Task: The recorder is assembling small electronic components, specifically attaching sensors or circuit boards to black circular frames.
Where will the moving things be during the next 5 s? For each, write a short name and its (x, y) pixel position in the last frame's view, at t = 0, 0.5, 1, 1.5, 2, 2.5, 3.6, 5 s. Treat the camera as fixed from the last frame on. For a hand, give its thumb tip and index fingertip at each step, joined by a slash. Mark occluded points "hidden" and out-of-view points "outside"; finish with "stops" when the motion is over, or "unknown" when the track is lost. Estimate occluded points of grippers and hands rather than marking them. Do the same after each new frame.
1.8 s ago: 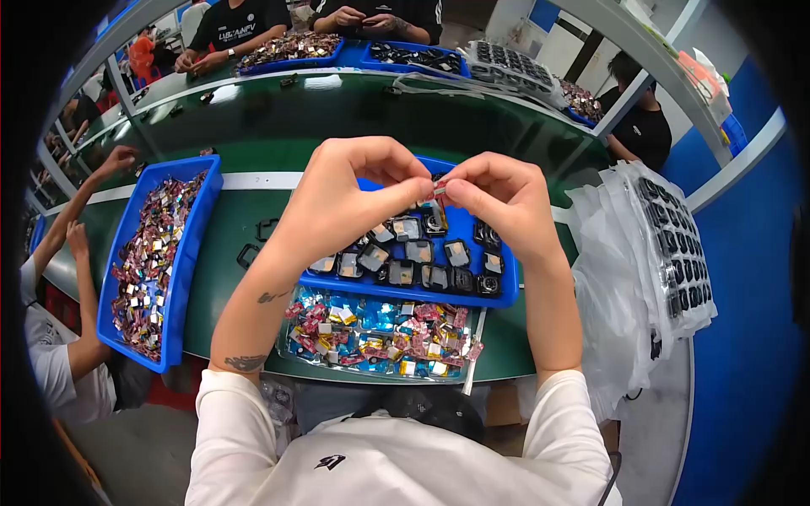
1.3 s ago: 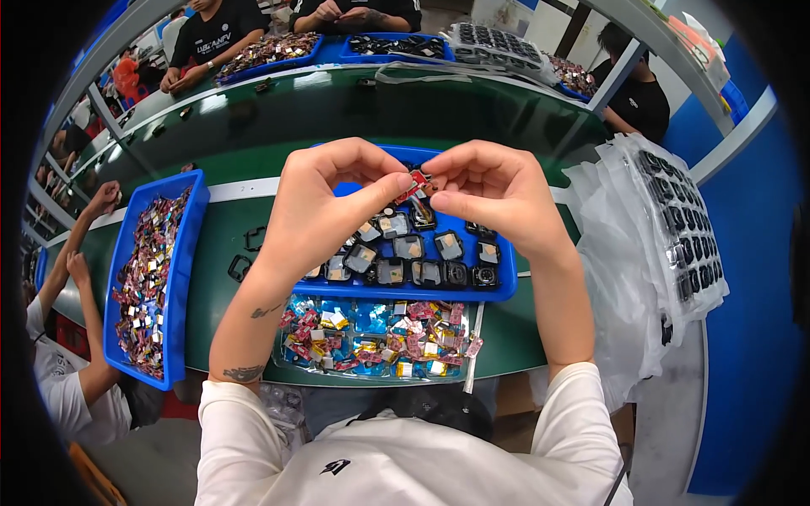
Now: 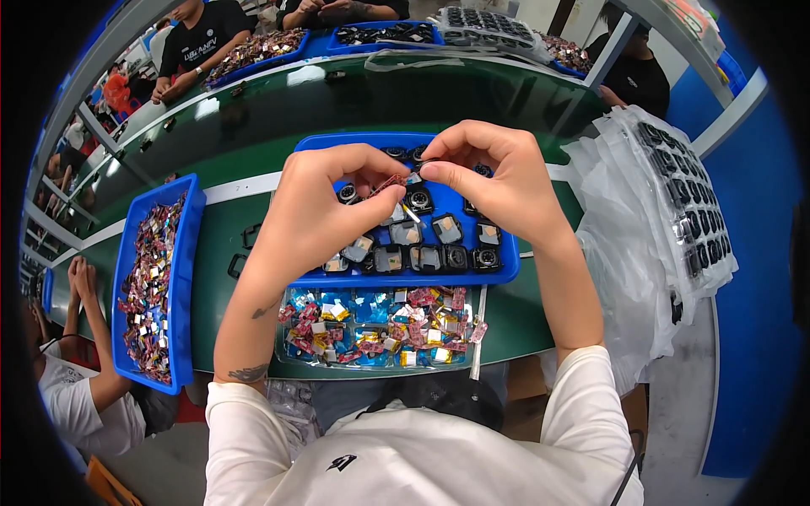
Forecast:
red circuit board with battery: (386, 186) (375, 176) (361, 176) (348, 171) (360, 176) (376, 178) (501, 108) (500, 149)
black watch casing: (447, 229) (447, 229) (447, 229) (422, 188) (408, 171) (413, 169) (505, 106) (498, 149)
left hand: (396, 190)/(394, 175) (400, 181)/(398, 182) (393, 180)/(393, 182) (387, 170)/(388, 174) (391, 166)/(388, 173) (403, 169)/(399, 170) (346, 128)/(347, 130) (405, 207)/(399, 201)
right hand: (428, 173)/(433, 159) (432, 169)/(430, 171) (439, 162)/(441, 149) (425, 192)/(411, 173) (413, 175)/(400, 154) (420, 161)/(408, 147) (506, 103)/(506, 102) (440, 233)/(434, 222)

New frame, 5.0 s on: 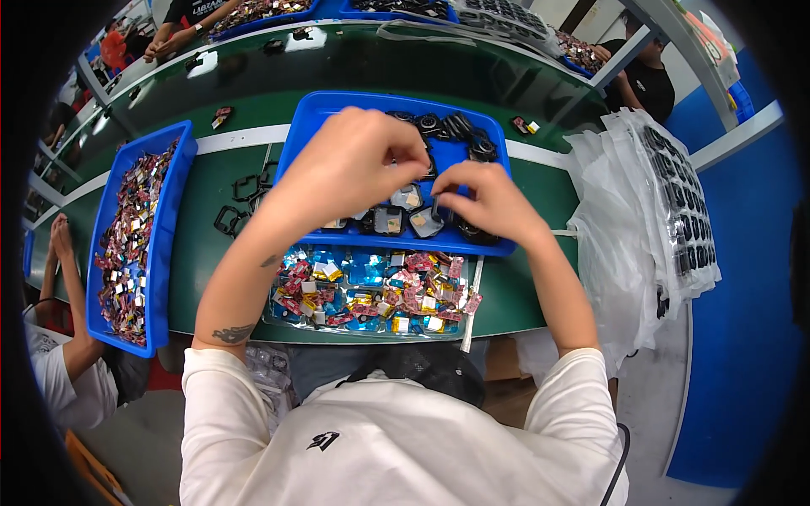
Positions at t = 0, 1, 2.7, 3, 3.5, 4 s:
black watch casing: hidden (467, 124) (445, 104) (455, 121) (450, 128) (457, 108)
left hand: (419, 167)/(412, 161) (423, 189)/(429, 179) (424, 105)/(419, 96) (438, 126)/(425, 123) (450, 154)/(417, 161) (449, 130)/(435, 132)
right hand: (444, 201)/(438, 189) (467, 112)/(458, 107) (474, 107)/(457, 105) (471, 110)/(460, 111) (466, 109)/(458, 109) (486, 99)/(473, 99)

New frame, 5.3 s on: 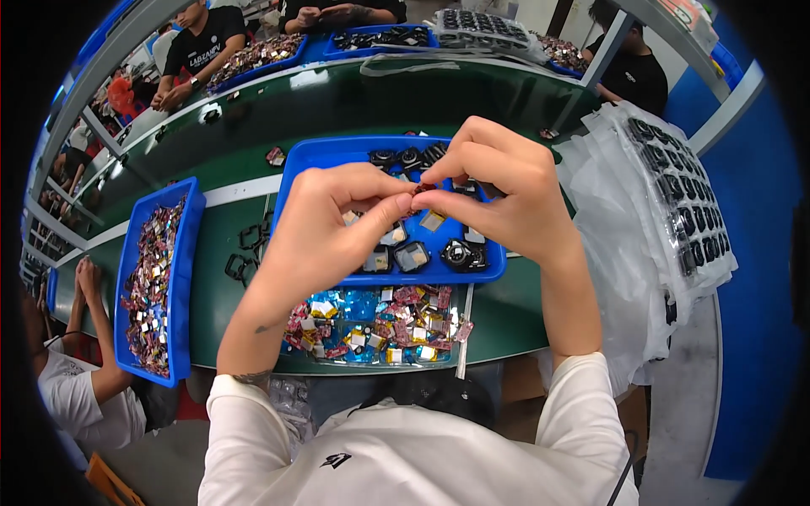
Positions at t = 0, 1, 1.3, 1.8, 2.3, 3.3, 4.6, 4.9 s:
black watch casing: (491, 187) (464, 180) (476, 171) (451, 183) (445, 169) (393, 180) (404, 166) (416, 164)
red circuit board with battery: (421, 191) (390, 186) (374, 190) (355, 193) (326, 172) (347, 183) (386, 159) (402, 167)
left hand: (407, 201)/(411, 191) (365, 186)/(368, 173) (388, 201)/(380, 197) (390, 200)/(387, 202) (365, 171)/(367, 174) (376, 167)/(375, 174) (385, 169)/(384, 170) (395, 180)/(393, 180)
right hand: (430, 198)/(442, 180) (410, 190)/(424, 182) (422, 177)/(427, 173) (410, 197)/(419, 201) (412, 172)/(403, 157) (402, 173)/(397, 152) (417, 153)/(430, 148) (416, 157)/(422, 139)

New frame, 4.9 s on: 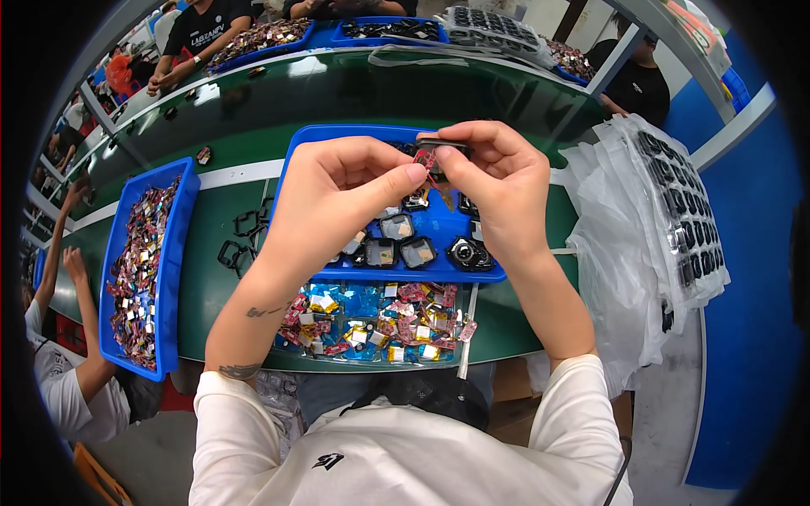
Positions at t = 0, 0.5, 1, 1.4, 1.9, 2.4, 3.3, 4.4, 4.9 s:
black watch casing: (440, 158) (444, 157) (442, 150) (549, 145) (541, 144) (515, 145) stops
red circuit board with battery: (425, 159) (433, 155) (434, 150) (545, 144) (538, 143) (515, 142) stops
red circuit board with battery: hidden hidden hidden hidden hidden (412, 294) (405, 205) (372, 166) (358, 167)
left hand: (419, 173)/(415, 172) (424, 170)/(418, 167) (392, 147)/(381, 153) (348, 97)/(351, 113) (318, 79)/(345, 70) (363, 108)/(365, 123) (408, 213)/(411, 151) (410, 180)/(404, 155) (400, 174)/(397, 175)
right hand: (440, 151)/(447, 133) (445, 156)/(455, 143) (453, 141)/(446, 126) (552, 139)/(559, 139) (559, 129)/(571, 135) (421, 300)/(430, 287) (424, 192)/(415, 187) (432, 163)/(434, 157) (427, 137)/(427, 157)

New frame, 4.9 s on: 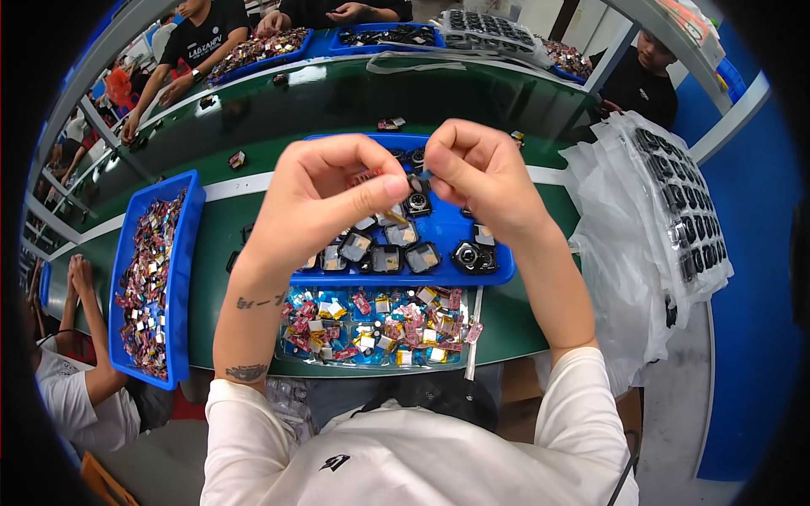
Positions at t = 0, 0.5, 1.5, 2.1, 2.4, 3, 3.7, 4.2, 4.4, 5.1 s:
red circuit board with battery: (363, 178) (350, 173) hidden hidden hidden (415, 157) (531, 131) (534, 141) (536, 151) (536, 151)
black watch casing: (418, 202) (421, 199) (409, 161) (404, 163) (415, 159) (431, 153) (533, 127) (534, 131) (535, 134) (539, 155)
left hand: (404, 185)/(401, 185) (396, 175)/(394, 176) (390, 158)/(390, 159) (388, 157)/(387, 155) (402, 160)/(398, 153) (404, 157)/(403, 156) (349, 120)/(350, 124) (342, 104)/(358, 104) (346, 118)/(349, 85) (409, 215)/(392, 201)
right hand: (429, 147)/(430, 166) (430, 211)/(418, 185) (417, 151)/(415, 133) (408, 161)/(405, 137) (425, 144)/(424, 132) (432, 149)/(450, 142) (532, 119)/(534, 115) (538, 118)/(545, 124) (447, 213)/(435, 203) (433, 205)/(427, 191)

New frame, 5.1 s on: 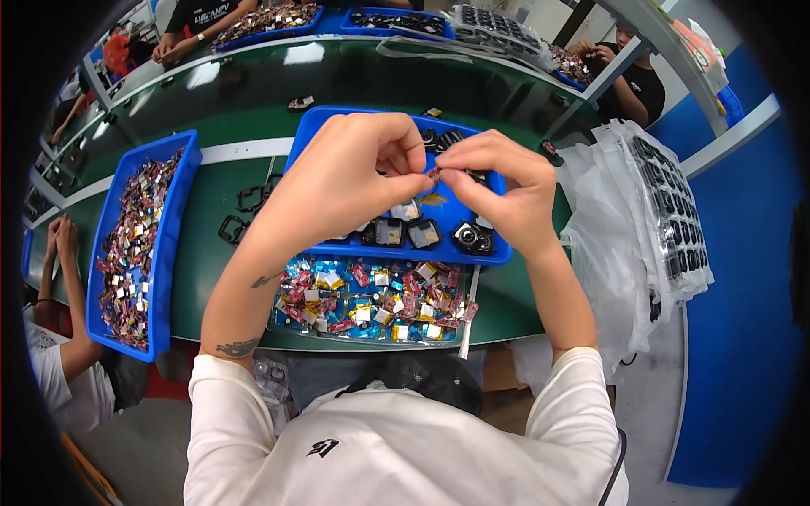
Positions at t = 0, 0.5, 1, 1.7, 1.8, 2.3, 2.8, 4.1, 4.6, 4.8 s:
red circuit board with battery: (432, 175) (413, 127) (411, 154) (402, 143) (397, 141) (405, 142) (405, 141) (384, 125) (384, 142) (384, 141)
black watch casing: (424, 234) (424, 234) (424, 234) (424, 234) (424, 234) (424, 234) (424, 234) (423, 232) (435, 152) (435, 150)
left hand: (426, 185)/(411, 171) (409, 139)/(425, 114) (423, 156)/(418, 153) (440, 153)/(435, 150) (436, 153)/(429, 151) (436, 153)/(431, 153) (433, 149)/(429, 151) (419, 133)/(414, 136) (419, 145)/(411, 148) (419, 142)/(412, 147)
right hand: (449, 179)/(445, 165) (433, 167)/(452, 141) (460, 144)/(454, 134) (473, 138)/(460, 141) (473, 141)/(459, 144) (464, 148)/(452, 152) (464, 148)/(452, 150) (432, 227)/(440, 214) (433, 158)/(420, 131) (431, 157)/(421, 131)

